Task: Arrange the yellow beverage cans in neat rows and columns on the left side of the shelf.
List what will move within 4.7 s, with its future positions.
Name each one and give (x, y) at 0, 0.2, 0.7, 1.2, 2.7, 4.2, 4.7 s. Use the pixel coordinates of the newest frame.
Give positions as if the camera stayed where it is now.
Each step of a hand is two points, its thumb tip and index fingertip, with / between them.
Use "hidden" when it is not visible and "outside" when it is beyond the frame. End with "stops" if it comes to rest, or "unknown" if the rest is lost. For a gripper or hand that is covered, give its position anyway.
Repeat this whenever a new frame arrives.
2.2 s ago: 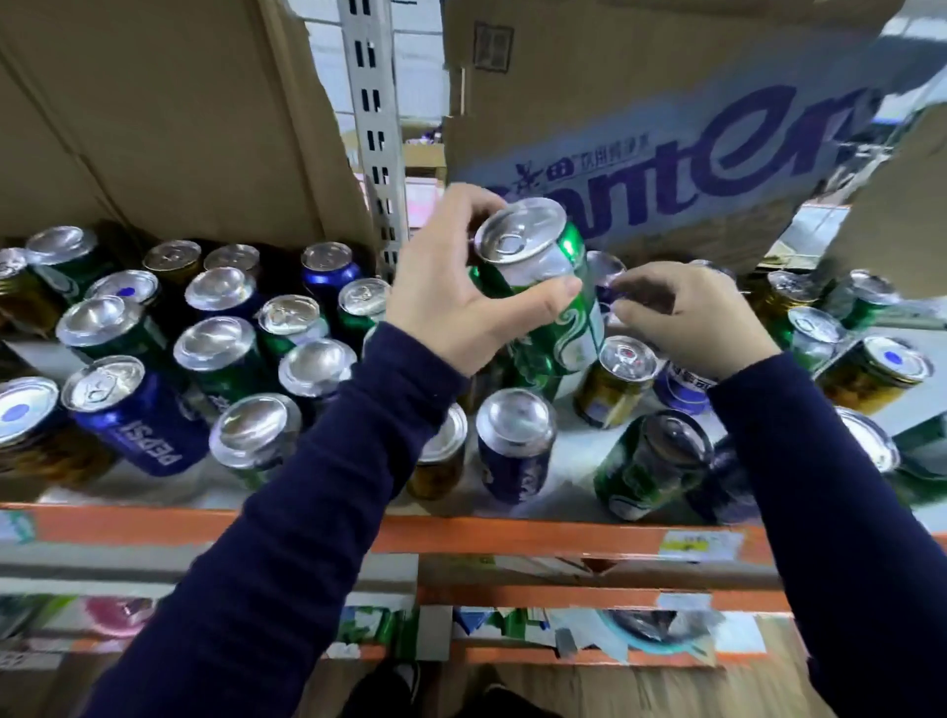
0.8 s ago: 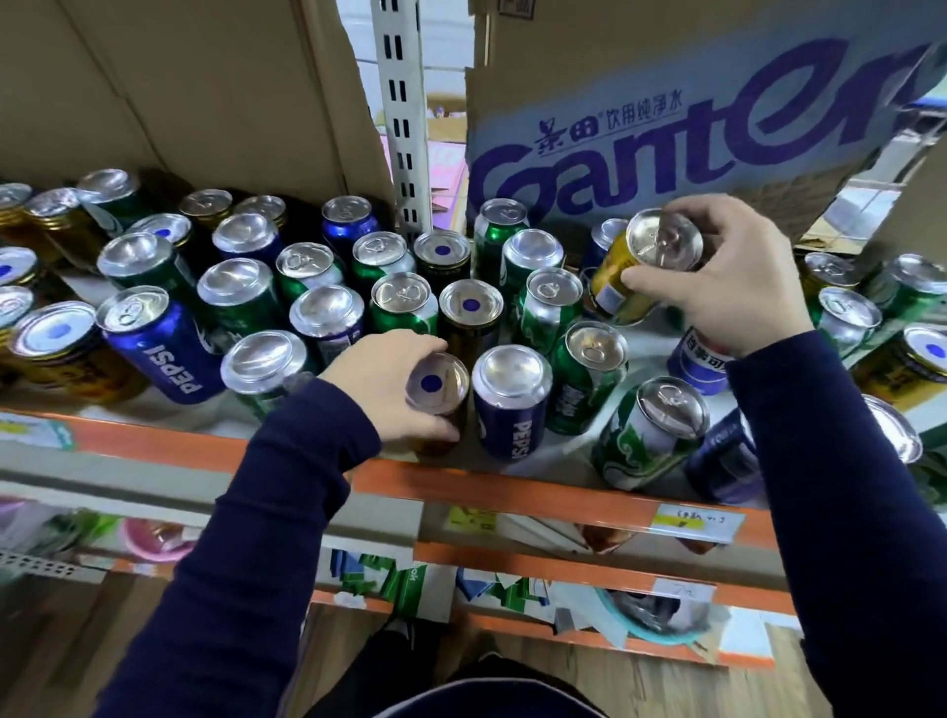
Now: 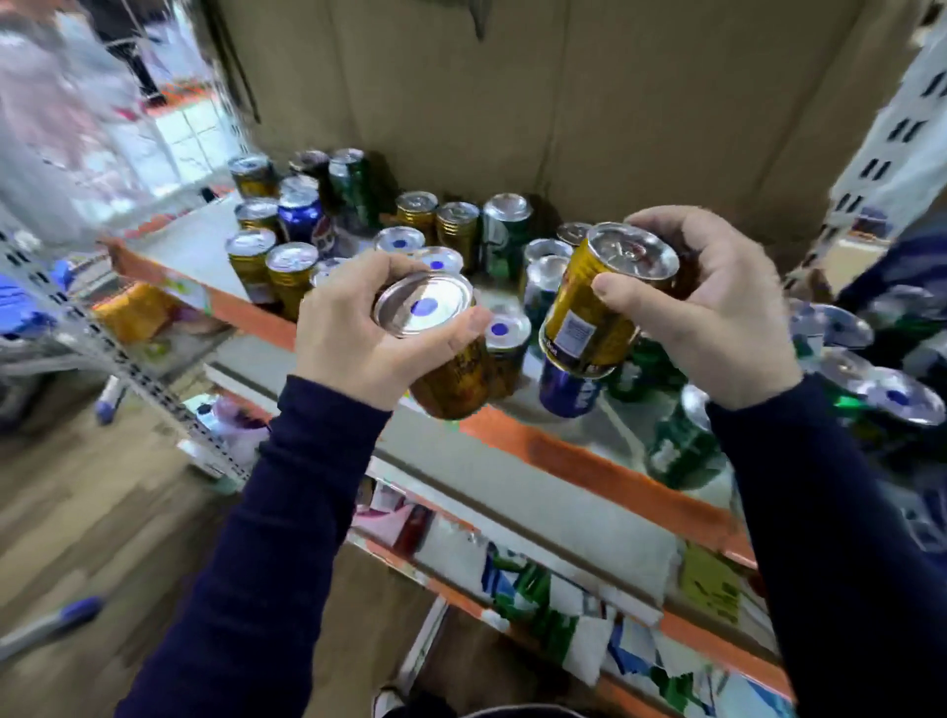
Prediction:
gold can with pull-tab top: (607, 301) (467, 266) (455, 203) (480, 247) (484, 289) stops
gold can with blue-dot end: (438, 343) (296, 293) (309, 167) (342, 240) (342, 252) stops
green Sprite can: (352, 187) (352, 187) (352, 187) (352, 187) (355, 188) (872, 355) (783, 461)
upside-down green Sprite can: (506, 235) (506, 235) (506, 235) (506, 235) (501, 234) outside outside
left hand: (482, 306)/(439, 278) (352, 266)/(329, 243) (348, 156)/(322, 130) (366, 247)/(360, 231) (346, 151)/(351, 131) outside/(935, 285) (835, 494)/(835, 412)
right hand: (599, 270)/(622, 226) (457, 248)/(490, 205) (443, 193)/(469, 156) (462, 243)/(484, 204) (477, 229)/(515, 195) outside (925, 470)/outside

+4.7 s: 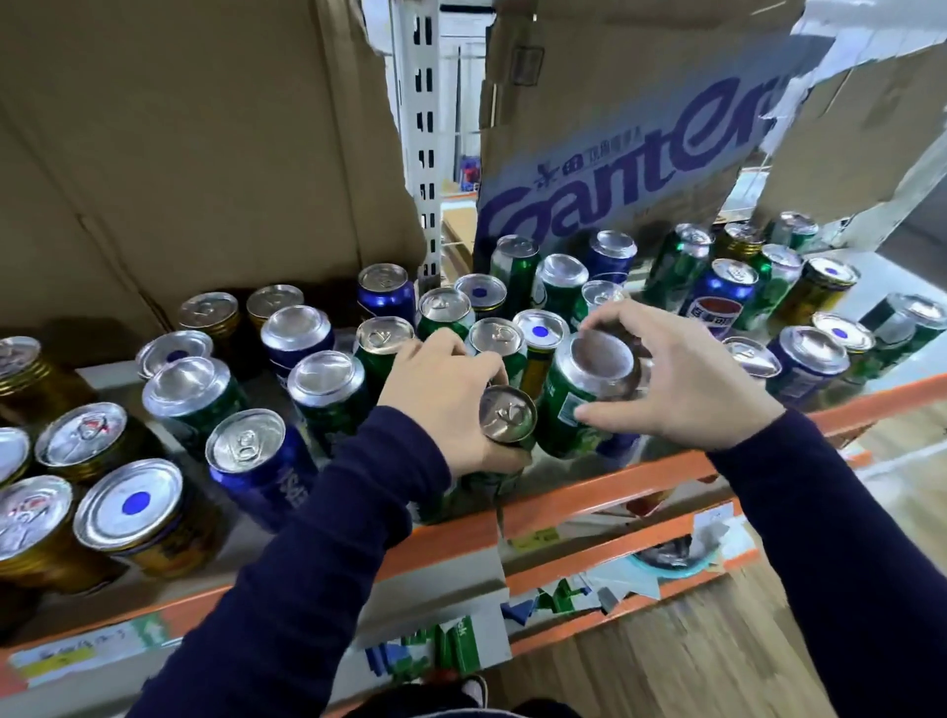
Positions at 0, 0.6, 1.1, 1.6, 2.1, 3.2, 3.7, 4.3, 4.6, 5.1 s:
upside-down green Sprite can: (584, 392) (570, 424) stops
gold can with blue-dot end: (539, 348) (539, 348) (535, 340) (566, 251) (591, 279) (346, 344) outside outside outside outside
gold can with blue-dot end: (479, 301) (479, 301) (479, 301) (479, 301) (489, 298) (186, 362) outside outside outside outside
left hand: (537, 459)/(506, 383) (456, 354)/(438, 327) (469, 380)/(435, 333) (428, 333)/(416, 304) (515, 298)/(471, 274) (161, 335)/(110, 310) outside outside outside outside
right hand: (570, 412)/(575, 334) (547, 351)/(528, 310) (549, 362)/(521, 319) (547, 264)/(568, 210) (571, 287)/(587, 234) (305, 354)/(308, 276) outside outside outside outside

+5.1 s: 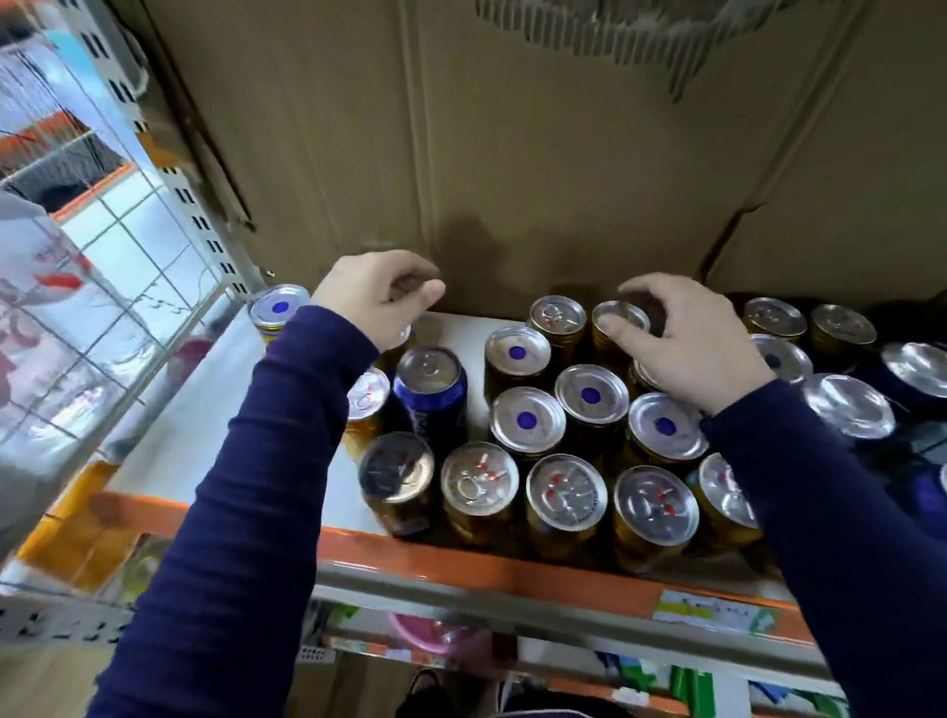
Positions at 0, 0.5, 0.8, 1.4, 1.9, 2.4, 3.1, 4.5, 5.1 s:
gold can with blue-dot end: (664, 356) (629, 373) (629, 373) hidden hidden hidden hidden hidden hidden
blue Pepsi can: (432, 395) (428, 387) (429, 379) (546, 356) (749, 378) (795, 390) outside outside outside
upside-down green Sprite can: (839, 420) (839, 420) (839, 420) (839, 420) (834, 420) (829, 421) outside outside outside
left hand: (436, 277)/(436, 270) (287, 288)/(295, 273) (271, 292)/(278, 275) (491, 298)/(516, 290) (836, 405)/(758, 313) (867, 399)/(779, 338) outside outside outside
right hand: (600, 317)/(615, 290) (401, 422)/(419, 348) (403, 389)/(433, 331) (530, 327)/(588, 284) (869, 326)/(829, 299) (813, 446)/(839, 399) outside outside outside

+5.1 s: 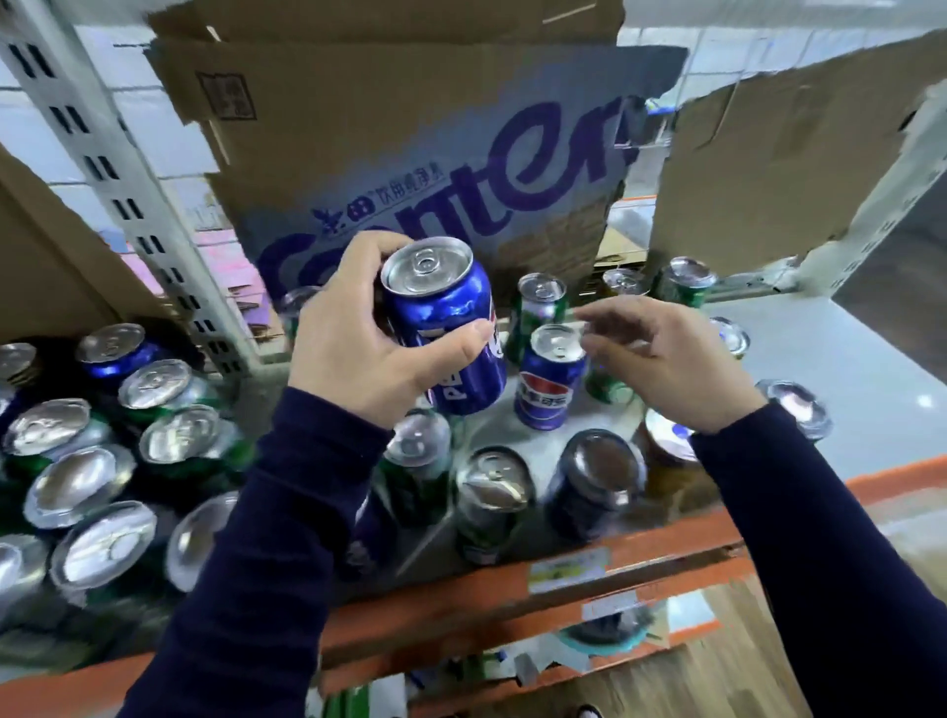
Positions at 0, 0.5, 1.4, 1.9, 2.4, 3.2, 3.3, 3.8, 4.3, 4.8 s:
blue Pepsi can: (444, 326) (726, 324) (693, 380) stops
gold can with blue-dot end: (703, 354) (703, 354) (703, 354) (734, 334) (797, 307) (349, 534) (117, 680) outside outside outside
gold can with blue-dot end: (673, 452) (673, 452) (673, 452) (673, 452) (677, 444) outside outside outside outside outside
left hand: (503, 323)/(447, 264) (794, 337)/(733, 274) (692, 296)/(661, 288) (733, 403)/(674, 371) (714, 460)/(666, 393) outside outside unknown
right hand: (589, 337)/(580, 319) (796, 365)/(786, 352) (751, 357)/(736, 322) (735, 347)/(739, 295) (797, 326)/(815, 257) (269, 585)/(275, 430) outside/(49, 548) outside outside outside

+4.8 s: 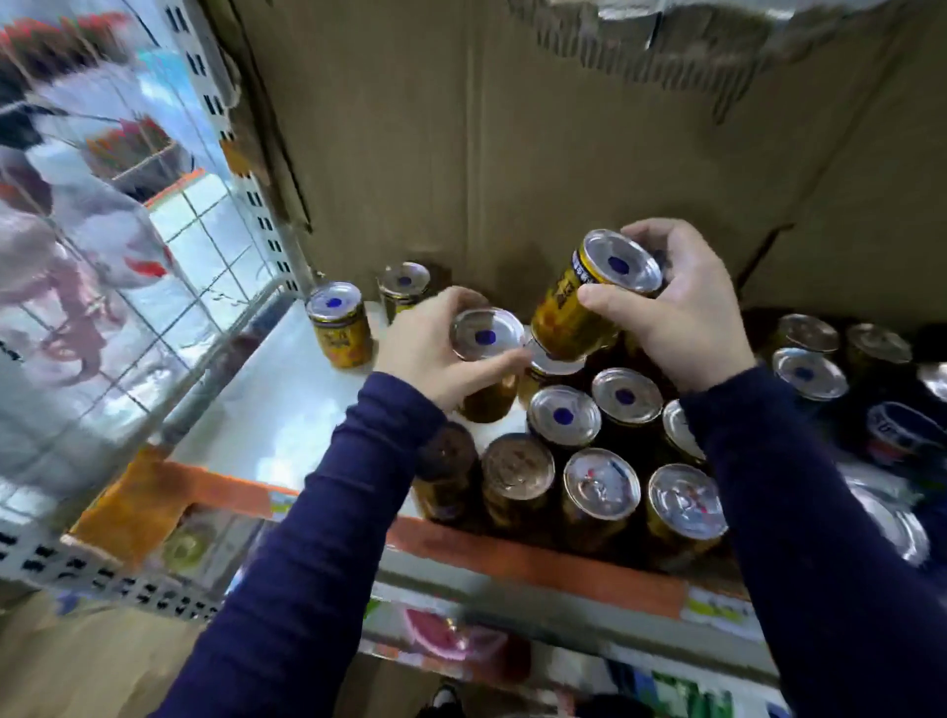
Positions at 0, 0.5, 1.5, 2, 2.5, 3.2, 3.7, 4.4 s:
gold can with blue-dot end: (593, 296) (501, 303) (491, 355) (491, 355) (491, 355) hidden hidden hidden
gold can with blue-dot end: (487, 363) (415, 365) hidden hidden hidden hidden hidden hidden
left hand: (534, 359)/(490, 312) (455, 345)/(449, 337) (690, 383)/(681, 347) outside outside outside outside outside
right hand: (579, 287)/(614, 233) (475, 303)/(506, 252) (755, 401)/(748, 374) outside outside outside outside outside

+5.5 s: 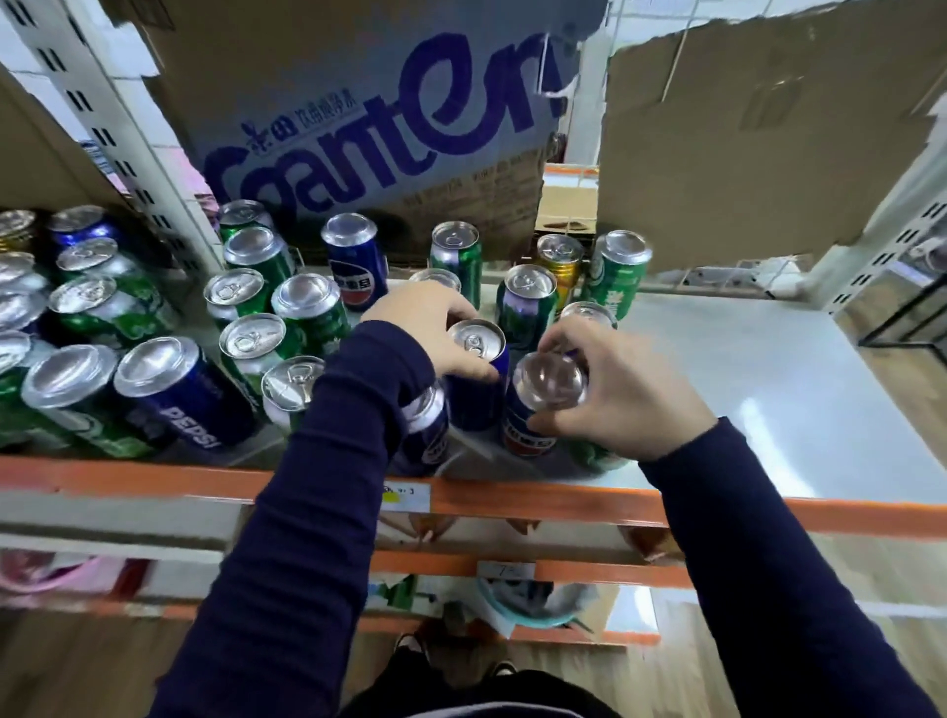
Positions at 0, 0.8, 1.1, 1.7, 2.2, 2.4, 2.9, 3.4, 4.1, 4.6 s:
green Sprite can: (525, 305) (527, 307) (523, 297) (379, 226) outside outside outside (103, 232) (151, 274) (151, 274)
upside-down green Sprite can: hidden (630, 410) (674, 362) (489, 235) (115, 217) (84, 236) (131, 322) (144, 322) stops
left hand: (505, 373)/(474, 328) (547, 318)/(522, 270) (557, 292)/(523, 247) (369, 158)/(343, 162) outside outside outside (106, 219)/(97, 195) (75, 239)/(105, 222) (88, 239)/(68, 237)
right hand: (527, 419)/(538, 350) (604, 421)/(648, 368) (643, 349)/(690, 300) (445, 211)/(481, 151) (78, 195)/(128, 142) (51, 219)/(98, 168) (93, 311)/(128, 283) (127, 268)/(135, 248) (106, 253)/(114, 239) (189, 263)/(245, 218)

